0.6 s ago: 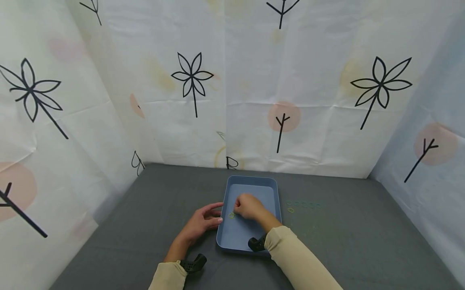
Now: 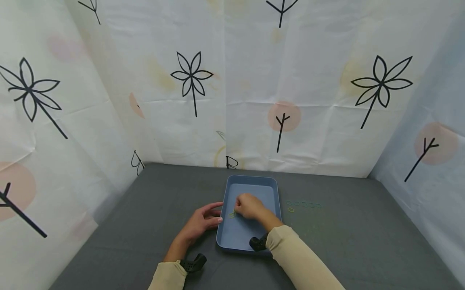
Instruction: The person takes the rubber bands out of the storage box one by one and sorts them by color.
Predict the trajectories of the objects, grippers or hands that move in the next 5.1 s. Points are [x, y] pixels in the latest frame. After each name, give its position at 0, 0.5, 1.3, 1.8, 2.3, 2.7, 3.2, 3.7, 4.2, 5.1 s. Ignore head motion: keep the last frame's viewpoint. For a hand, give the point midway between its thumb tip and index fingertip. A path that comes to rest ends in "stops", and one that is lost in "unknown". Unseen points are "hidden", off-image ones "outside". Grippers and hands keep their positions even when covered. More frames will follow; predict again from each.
yellow rubber band: [235, 213] [238, 209] [255, 198] [268, 196] [280, 201] [287, 205] [292, 208] [297, 210] stops
right hand: [236, 211] [239, 207] [256, 197] [270, 196] [282, 200] [290, 204] [296, 209] [300, 211] [301, 210] [297, 207]

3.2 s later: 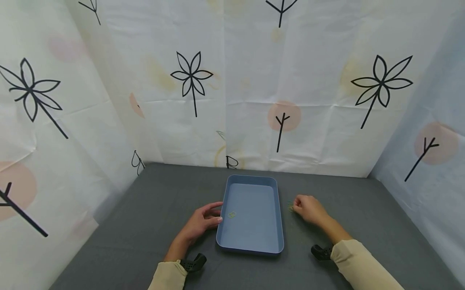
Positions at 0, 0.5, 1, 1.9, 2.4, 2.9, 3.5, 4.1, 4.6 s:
right hand: [296, 208] [300, 211] [301, 210] [297, 207] [288, 202] [279, 199] [267, 201] [254, 204] [245, 209]

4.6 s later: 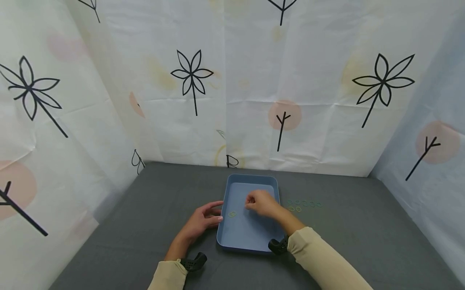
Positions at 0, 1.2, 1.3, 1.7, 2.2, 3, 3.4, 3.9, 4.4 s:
yellow rubber band: [233, 213] [233, 213] [233, 213] [235, 213] [234, 213] [238, 210] [244, 204] [254, 200] [265, 197]
right hand: [246, 208] [234, 213] [234, 214] [235, 214] [237, 214] [239, 207] [246, 202] [255, 198] [267, 196]

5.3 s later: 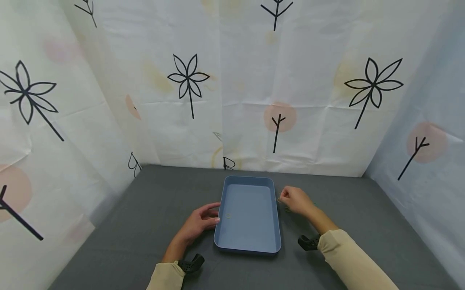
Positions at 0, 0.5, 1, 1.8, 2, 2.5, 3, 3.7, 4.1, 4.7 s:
yellow rubber band: [279, 201] [289, 204] [297, 208] [301, 211] stops
right hand: [282, 199] [291, 204] [299, 207] [304, 212] [304, 212] [305, 211] [304, 210] [296, 200] [287, 198] [271, 198]

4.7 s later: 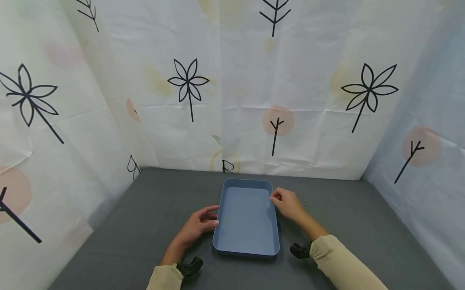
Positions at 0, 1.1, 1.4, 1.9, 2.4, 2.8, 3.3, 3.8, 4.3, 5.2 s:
right hand: [270, 200] [249, 203] [244, 204] [237, 209] [233, 213] [230, 216] [228, 217] [227, 220] [227, 220] [230, 216]

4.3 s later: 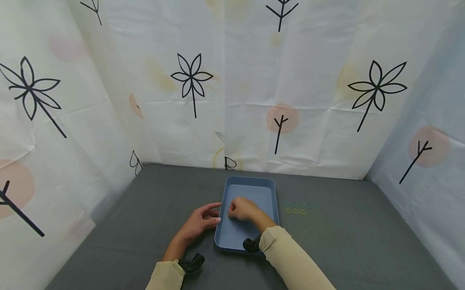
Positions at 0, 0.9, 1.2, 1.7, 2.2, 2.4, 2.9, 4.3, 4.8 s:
yellow rubber band: [230, 217] [232, 214] [233, 211] [240, 207] [250, 204] [254, 203] [262, 202] [291, 208] [299, 211]
right hand: [229, 218] [232, 214] [233, 209] [240, 205] [250, 201] [254, 201] [262, 201] [293, 208] [300, 210]

